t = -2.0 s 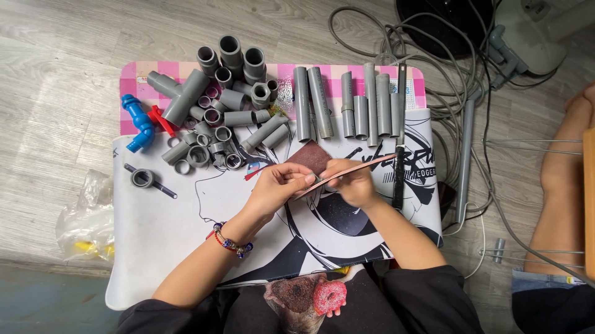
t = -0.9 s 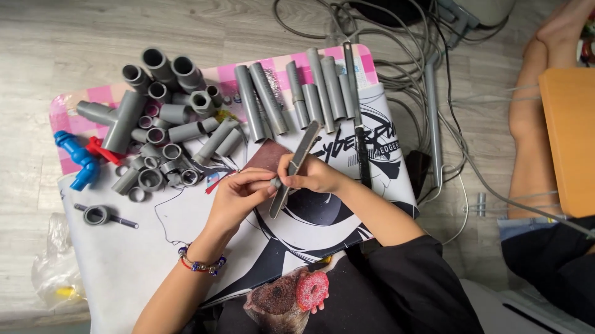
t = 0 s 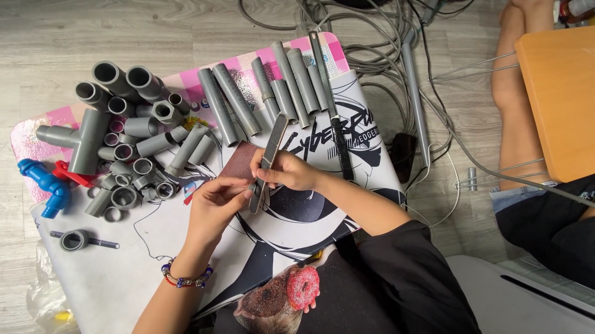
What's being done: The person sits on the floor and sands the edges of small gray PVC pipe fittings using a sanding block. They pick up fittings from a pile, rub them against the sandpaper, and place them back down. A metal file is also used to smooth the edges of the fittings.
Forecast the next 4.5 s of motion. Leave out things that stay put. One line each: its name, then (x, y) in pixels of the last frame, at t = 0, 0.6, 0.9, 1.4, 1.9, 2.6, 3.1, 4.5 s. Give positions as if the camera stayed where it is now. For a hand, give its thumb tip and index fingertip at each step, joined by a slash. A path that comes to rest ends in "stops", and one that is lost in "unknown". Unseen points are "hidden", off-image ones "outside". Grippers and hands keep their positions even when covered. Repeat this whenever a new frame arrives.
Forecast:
long black nail file: (268, 162) (266, 167) (266, 167) (275, 161) (274, 172) (279, 174) stops
left hand: (252, 195)/(245, 183) (265, 200)/(251, 190) (263, 203)/(251, 190) (257, 192)/(251, 185) (251, 193)/(247, 184) stops
right hand: (257, 171)/(255, 176) (258, 178)/(257, 188) (259, 174)/(258, 184) (260, 164)/(259, 172) (261, 170)/(260, 175) (258, 175)/(263, 177) stops

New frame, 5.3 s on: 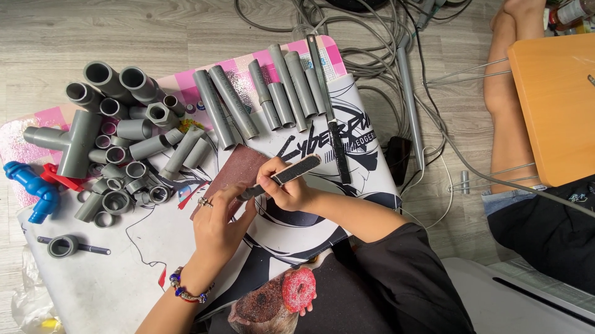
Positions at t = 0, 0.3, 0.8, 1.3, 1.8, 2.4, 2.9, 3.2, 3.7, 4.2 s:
long black nail file: (283, 176) (282, 176) (280, 175) (281, 162) (283, 160) (283, 162) (313, 132) (297, 137) (264, 158) (266, 156)
left hand: (248, 196)/(245, 188) (249, 191)/(245, 180) (248, 192)/(244, 183) (249, 197)/(240, 187) (252, 198)/(235, 198) (245, 200)/(230, 203) (212, 180)/(198, 186) (241, 189)/(229, 187) (247, 186)/(235, 186) (229, 177)/(218, 178)
right hand: (261, 177)/(265, 185) (261, 175)/(265, 182) (255, 181)/(257, 179) (267, 166)/(262, 166) (271, 161)/(266, 162) (272, 164)/(265, 165) (316, 122)/(308, 120) (293, 131)/(286, 124) (251, 156)/(239, 153) (254, 155)/(242, 152)

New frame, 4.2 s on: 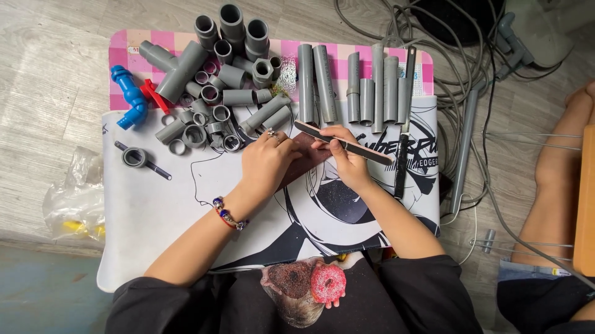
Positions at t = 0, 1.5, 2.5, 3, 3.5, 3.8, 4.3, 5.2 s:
long black nail file: (343, 143) (333, 164) (334, 167) (352, 149) (336, 162) (335, 164) (336, 169) (341, 174)
small gray PVC ring: hidden (314, 166) (310, 170) (303, 158) (315, 164) (315, 162) (316, 164) (318, 173)
left hand: (301, 151)/(291, 148) (314, 164)/(311, 158) (317, 175)/(311, 157) (298, 149)/(311, 143) (307, 160)/(314, 150) (308, 160)/(312, 152) (313, 165)/(313, 157) (312, 159)/(316, 181)
right hand: (334, 138)/(321, 132) (305, 177)/(312, 161) (312, 170)/(309, 170) (339, 148)/(341, 119) (303, 174)/(306, 151) (309, 168)/(305, 152) (312, 170)/(308, 155) (320, 174)/(315, 164)

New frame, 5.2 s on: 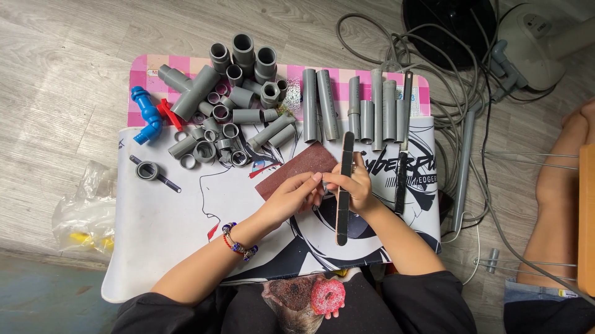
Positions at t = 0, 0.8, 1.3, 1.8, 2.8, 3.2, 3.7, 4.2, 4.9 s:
long black nail file: (345, 188) (366, 179) (356, 178) (345, 194) (317, 200) (331, 182) (341, 171) (347, 167) (344, 188)
small gray PVC ring: (323, 186) (308, 170) (307, 170) (306, 171) (308, 180) (309, 180) (315, 183) (317, 182) (321, 184)
left hand: (316, 174)/(320, 194) (300, 163)/(313, 179) (298, 162)/(311, 180) (299, 164)/(309, 182) (307, 167)/(311, 184) (308, 169)/(306, 188) (313, 172)/(308, 193) (312, 173)/(308, 190) (314, 177)/(314, 194)
right hand: (324, 188)/(320, 178) (368, 183)/(357, 154) (346, 169)/(345, 159) (324, 188)/(326, 182) (330, 192)/(311, 199) (325, 180)/(327, 179) (333, 177)/(328, 175) (343, 166)/(344, 167) (318, 192)/(324, 180)

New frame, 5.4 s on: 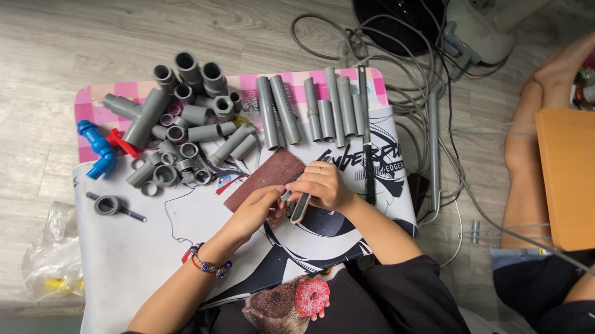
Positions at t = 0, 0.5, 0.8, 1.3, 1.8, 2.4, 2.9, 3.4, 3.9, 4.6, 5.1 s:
long black nail file: (306, 195) (312, 192) (319, 187) (312, 188) (307, 190) (299, 194) stops
left hand: (280, 188)/(281, 207) (285, 189)/(290, 202) (286, 191)/(289, 201) (285, 196)/(285, 186) (284, 197)/(285, 192) (282, 196)/(286, 191) (282, 199)/(284, 194) (283, 196)/(284, 193) (282, 198)/(284, 194) (281, 197)/(283, 192) (280, 196)/(283, 189)
right hand: (286, 196)/(287, 188) (306, 190)/(292, 181) (305, 190)/(292, 185) (293, 187)/(294, 190) (289, 191)/(292, 194) (284, 188)/(286, 192) stops

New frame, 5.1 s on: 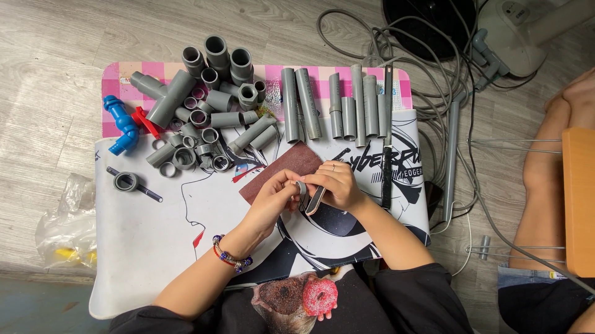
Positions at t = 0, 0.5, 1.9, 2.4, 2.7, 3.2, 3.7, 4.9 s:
small gray PVC ring: (301, 188) (300, 187) (300, 176) (300, 177) (302, 177) (301, 184) stops
left hand: (299, 189)/(302, 183) (298, 186)/(298, 181) (294, 178)/(302, 163) (298, 178)/(303, 166) (299, 177)/(303, 167) (296, 177)/(302, 173) stops
right hand: (306, 179)/(303, 181) (304, 182)/(305, 181) (303, 179)/(303, 175) (303, 182)/(301, 183) (303, 184)/(299, 185) (300, 192)/(299, 186) stops

